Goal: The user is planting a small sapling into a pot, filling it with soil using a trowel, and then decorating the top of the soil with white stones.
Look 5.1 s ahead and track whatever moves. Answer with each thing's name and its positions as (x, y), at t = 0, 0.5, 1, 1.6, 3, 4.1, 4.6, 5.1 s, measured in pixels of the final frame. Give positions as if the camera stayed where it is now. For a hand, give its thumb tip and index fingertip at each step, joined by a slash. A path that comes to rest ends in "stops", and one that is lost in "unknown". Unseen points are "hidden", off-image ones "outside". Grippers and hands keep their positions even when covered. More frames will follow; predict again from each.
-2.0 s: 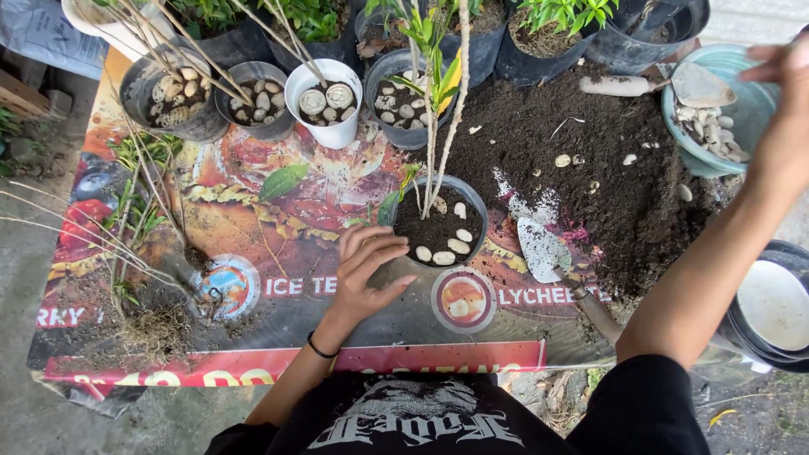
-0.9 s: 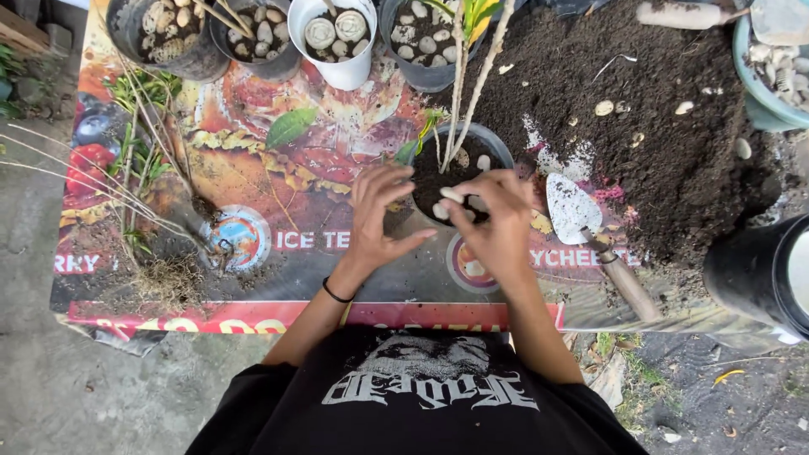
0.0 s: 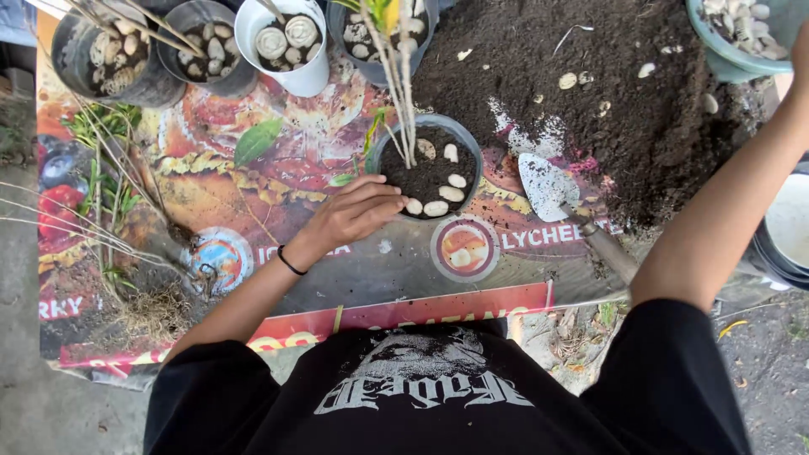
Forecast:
round carved white stone: hidden hidden hidden hidden (331, 167) (344, 175) (378, 128) (389, 141)
small pinkish-white pebble: hidden hidden hidden hidden (435, 149) (386, 156) (382, 170) (382, 170)
left hand: (397, 216)/(399, 204) (395, 210)/(401, 195) (403, 210)/(408, 191) (387, 198)/(373, 164) (318, 167)/(311, 156) (333, 175)/(325, 162) (368, 123)/(366, 105) (387, 135)/(392, 119)
right hand: (801, 20)/(790, 29) (770, 23)/(776, 13) (763, 43)/(778, 32) (758, 33)/(786, 24) (448, 154)/(433, 133) (420, 179)/(398, 160) (496, 153)/(492, 141) (534, 163)/(533, 158)

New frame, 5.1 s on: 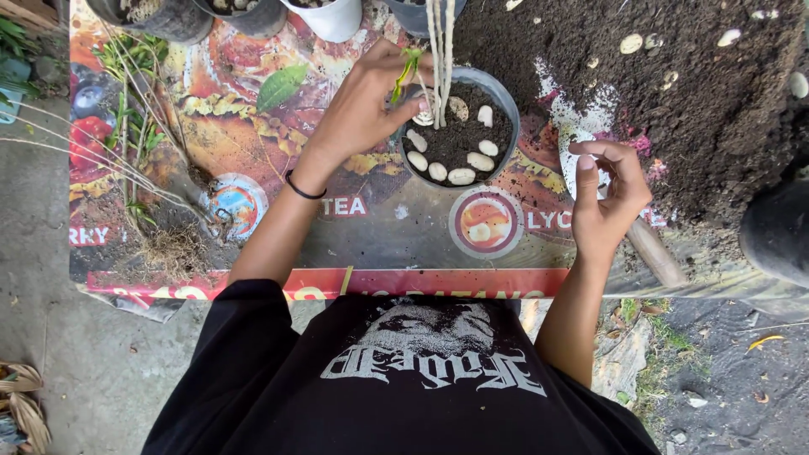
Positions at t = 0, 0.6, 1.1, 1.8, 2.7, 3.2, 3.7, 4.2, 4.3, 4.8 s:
white-bladed trowel with wooden handle: (617, 205) (617, 205) (617, 205) (617, 205) (602, 210) (595, 222) stops
left hand: (422, 106)/(429, 87) (433, 179)/(416, 115) (429, 187)/(413, 126) (432, 189)/(423, 122) (452, 173)/(437, 100) (453, 171)/(436, 103) (450, 171)/(433, 102) (444, 170)/(429, 102) stops
right hand: (586, 153)/(585, 146) (584, 156)/(580, 156) (583, 167)/(579, 162) (583, 192)/(606, 147) (616, 237)/(644, 224) (722, 162)/(747, 151) outside outside outside outside

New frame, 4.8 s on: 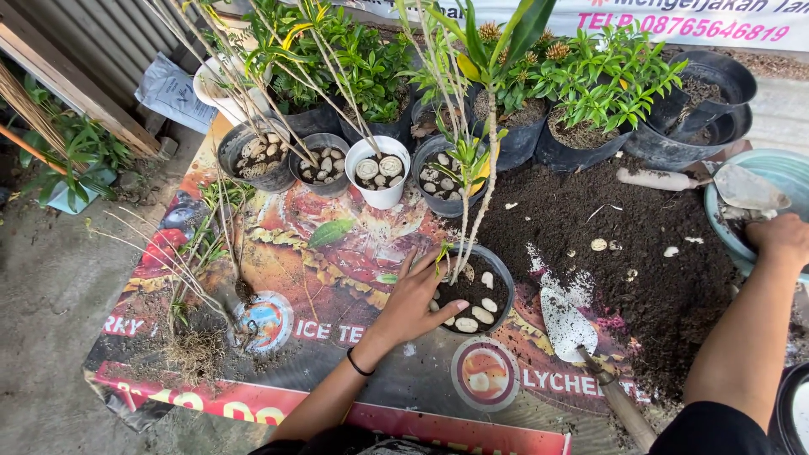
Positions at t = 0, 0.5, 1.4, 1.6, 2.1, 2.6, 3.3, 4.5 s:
smooth white pebble: hidden hidden hidden hidden hidden (559, 268) (457, 293) (449, 303)
left hand: (467, 305)/(458, 257) (467, 304)/(459, 257) (467, 307)/(455, 259) (467, 305)/(455, 258) (473, 299)/(466, 250) (410, 291)/(408, 247) (427, 320)/(428, 288) (444, 333)/(442, 296)
right hand: (750, 224)/(789, 222) (752, 216)/(780, 221) (746, 224)/(773, 223) (752, 230)/(770, 234) (791, 212)/(799, 198) (570, 273)/(560, 252) (469, 301)/(460, 293) (448, 330)/(457, 310)

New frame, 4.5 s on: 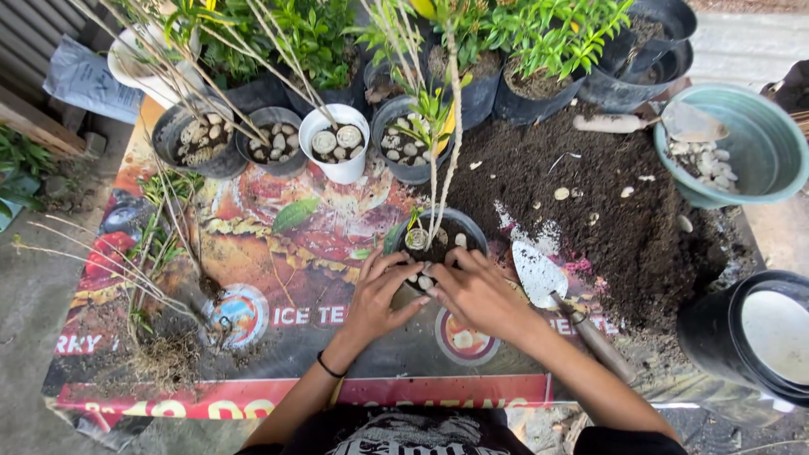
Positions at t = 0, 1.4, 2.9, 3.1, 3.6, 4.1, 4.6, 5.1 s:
left hand: (428, 298)/(420, 262) (437, 302)/(430, 271) (439, 307)/(432, 279) stops
right hand: (431, 295)/(438, 273) (719, 175)/(744, 175) stops

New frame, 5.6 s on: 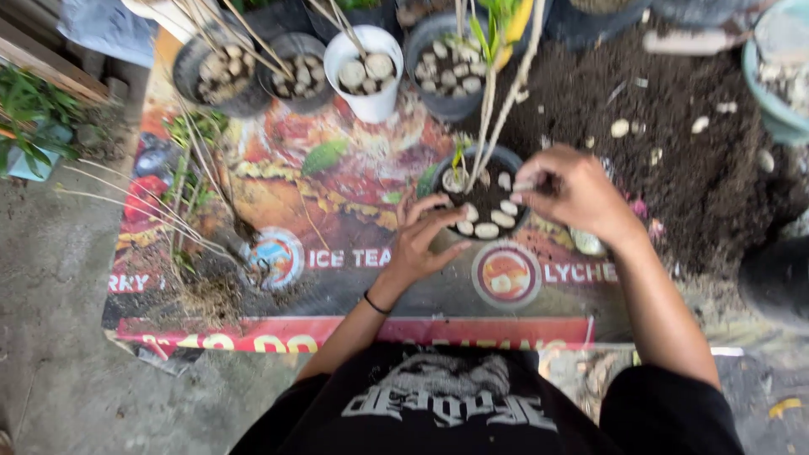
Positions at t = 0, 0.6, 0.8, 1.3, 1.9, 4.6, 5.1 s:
small white pebble: (517, 198) (483, 212) (492, 205) stops
left hand: (468, 246)/(463, 217) (470, 246)/(463, 219) (471, 248)/(463, 220) (483, 259)/(484, 218) (478, 258)/(478, 213) (490, 273)/(496, 227) (489, 272)/(496, 227)
right hand: (518, 198)/(521, 183) (491, 211)/(494, 201) (497, 214)/(499, 203) (567, 211)/(569, 212) (581, 219)/(578, 218) unknown

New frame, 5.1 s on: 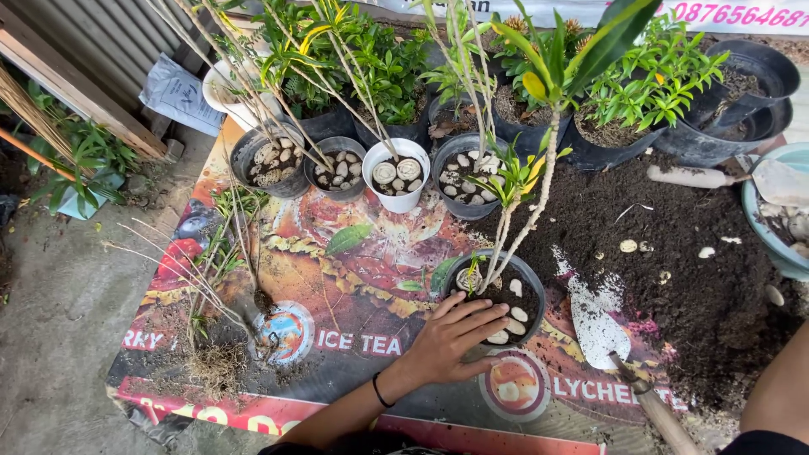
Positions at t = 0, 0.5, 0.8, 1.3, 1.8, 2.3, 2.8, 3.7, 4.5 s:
small grayish-white pebble: hidden hidden (557, 249) (515, 285) stops
left hand: (497, 363)/(506, 319) (495, 350)/(503, 309) (492, 344)/(496, 314) (491, 342)/(495, 315) (489, 341)/(493, 314) (488, 343)/(493, 317) (488, 343)/(495, 317) (487, 328)/(492, 307) (496, 334)/(499, 310)

